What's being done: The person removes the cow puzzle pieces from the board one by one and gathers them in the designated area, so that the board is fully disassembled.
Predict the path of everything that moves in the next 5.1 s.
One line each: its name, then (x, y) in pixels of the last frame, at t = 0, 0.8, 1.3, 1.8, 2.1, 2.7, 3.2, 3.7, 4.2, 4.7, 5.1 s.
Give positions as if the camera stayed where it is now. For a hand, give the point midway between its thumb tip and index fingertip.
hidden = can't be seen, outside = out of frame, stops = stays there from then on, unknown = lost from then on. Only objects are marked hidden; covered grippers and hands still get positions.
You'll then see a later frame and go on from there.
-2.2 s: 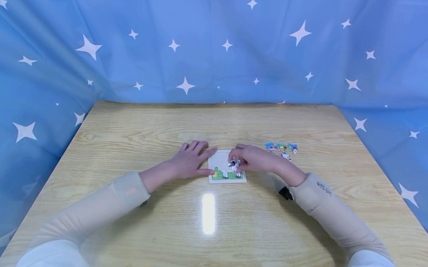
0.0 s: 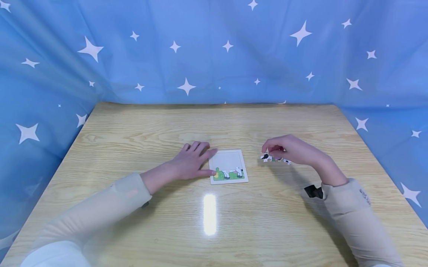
black-spotted cow body puzzle piece: (266, 157) (281, 155) (289, 155) (296, 156) (298, 156) (298, 158) stops
right hand: (272, 154) (288, 152) (295, 151) (302, 151) (304, 152) (303, 153) (304, 153) (296, 156) (285, 158) (274, 160) (264, 164)

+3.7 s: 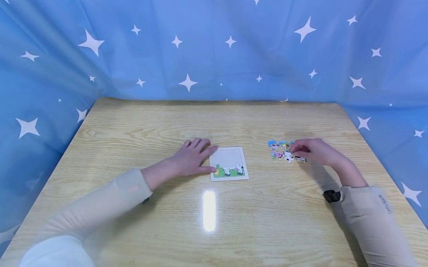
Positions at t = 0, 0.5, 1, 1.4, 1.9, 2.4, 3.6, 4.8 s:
right hand: (298, 154) (286, 156) (275, 158) (265, 161) (253, 164) (244, 167) (229, 174) (226, 173)

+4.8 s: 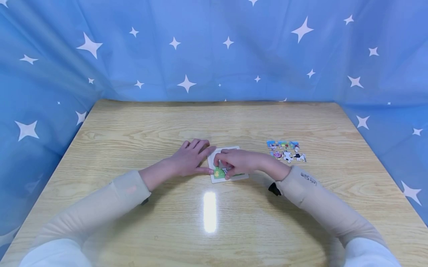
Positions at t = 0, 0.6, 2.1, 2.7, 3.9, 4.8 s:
green puzzle piece with yellow figure: (218, 173) (219, 172) (231, 172) (247, 167) (273, 164) (280, 167)
right hand: (225, 174) (226, 173) (238, 169) (254, 162) (280, 160) (286, 162)

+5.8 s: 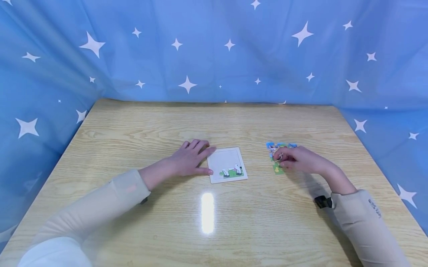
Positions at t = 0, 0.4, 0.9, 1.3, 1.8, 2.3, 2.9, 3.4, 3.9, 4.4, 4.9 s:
right hand: (283, 163) (278, 164) (266, 167) (256, 167) (247, 169) (239, 172) (233, 174) stops

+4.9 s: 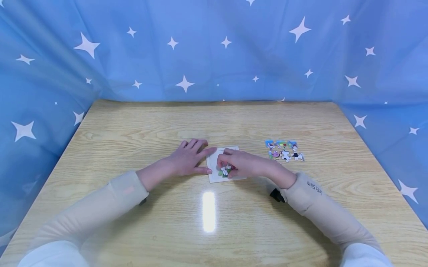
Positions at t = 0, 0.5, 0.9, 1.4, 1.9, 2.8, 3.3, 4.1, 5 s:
cow front legs puzzle piece: (225, 172) (225, 172) (230, 172) (239, 170) (252, 167) (271, 164) (283, 164) (290, 166) (290, 167)
right hand: (230, 174) (230, 171) (238, 167) (248, 165) (260, 164) (279, 162) (289, 162) (298, 163) (296, 163)

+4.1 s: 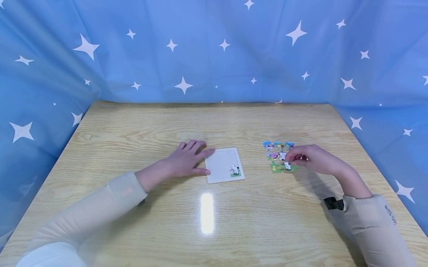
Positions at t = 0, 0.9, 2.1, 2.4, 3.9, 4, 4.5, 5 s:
right hand: (295, 163) (294, 163) (278, 168) (273, 169) (246, 170) (245, 171) (240, 172) (241, 173)

